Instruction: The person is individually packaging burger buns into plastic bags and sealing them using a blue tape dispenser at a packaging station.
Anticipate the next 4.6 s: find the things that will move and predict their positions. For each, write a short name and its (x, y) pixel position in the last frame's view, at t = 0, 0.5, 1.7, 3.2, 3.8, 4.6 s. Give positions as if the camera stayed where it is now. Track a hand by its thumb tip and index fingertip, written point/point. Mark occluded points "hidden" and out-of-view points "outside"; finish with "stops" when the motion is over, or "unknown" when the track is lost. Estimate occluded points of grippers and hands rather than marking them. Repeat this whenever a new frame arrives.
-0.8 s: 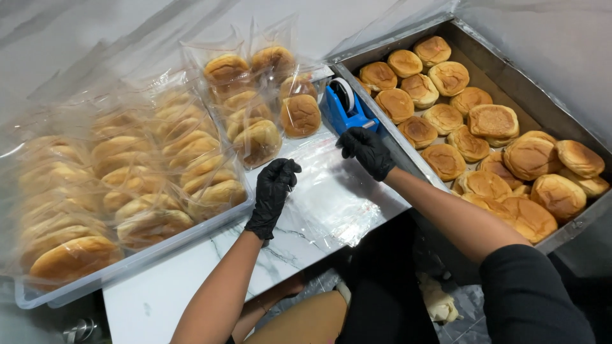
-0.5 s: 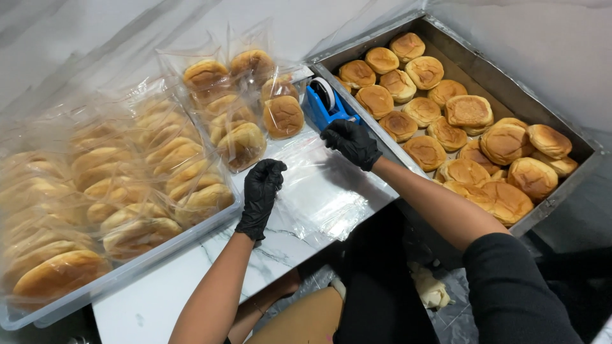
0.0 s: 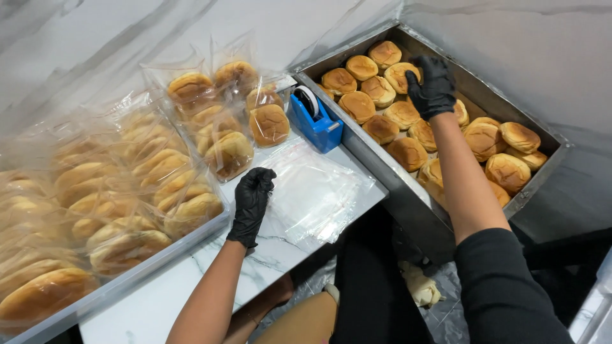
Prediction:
golden burger bun: (460, 113) (440, 109) (430, 93) (405, 126) (417, 133) (322, 133)
left hand: (269, 174)/(267, 172) (267, 170)/(269, 173) (266, 170)/(269, 173) (268, 171)/(270, 174) (270, 172)/(273, 175) (279, 173)/(281, 171)
right hand: (409, 71)/(411, 60) (431, 131)/(449, 101) (420, 99)/(439, 85) (405, 137)/(414, 105) (406, 127)/(421, 113) (320, 130)/(319, 102)

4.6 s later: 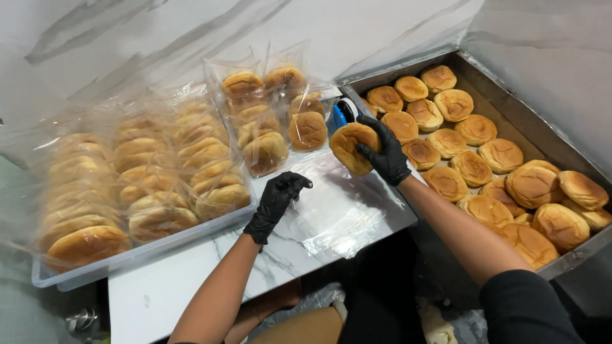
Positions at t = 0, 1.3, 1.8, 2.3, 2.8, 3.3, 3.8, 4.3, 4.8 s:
golden burger bun: (354, 148) (323, 161) (334, 161) (332, 189) (324, 194) (322, 217) (327, 199) (323, 193) (329, 195)
clear plastic bag: (337, 205) (340, 216) (343, 206) (337, 213) (330, 204) (324, 213) (330, 200) (326, 195) (330, 193)
left hand: (306, 180)/(309, 178) (324, 202)/(325, 187) (313, 185)/(310, 184) (307, 180)/(303, 186) (302, 175)/(298, 180) (309, 178)/(307, 183) (308, 177)/(307, 175) (304, 172)/(305, 170) (317, 189)/(314, 175)
right hand: (354, 145)/(359, 117) (324, 174)/(326, 154) (342, 155)/(340, 145) (320, 177)/(311, 163) (341, 176)/(317, 156) (321, 204)/(314, 189) (327, 183)/(320, 165) (330, 176)/(327, 159) (339, 165)/(341, 159)

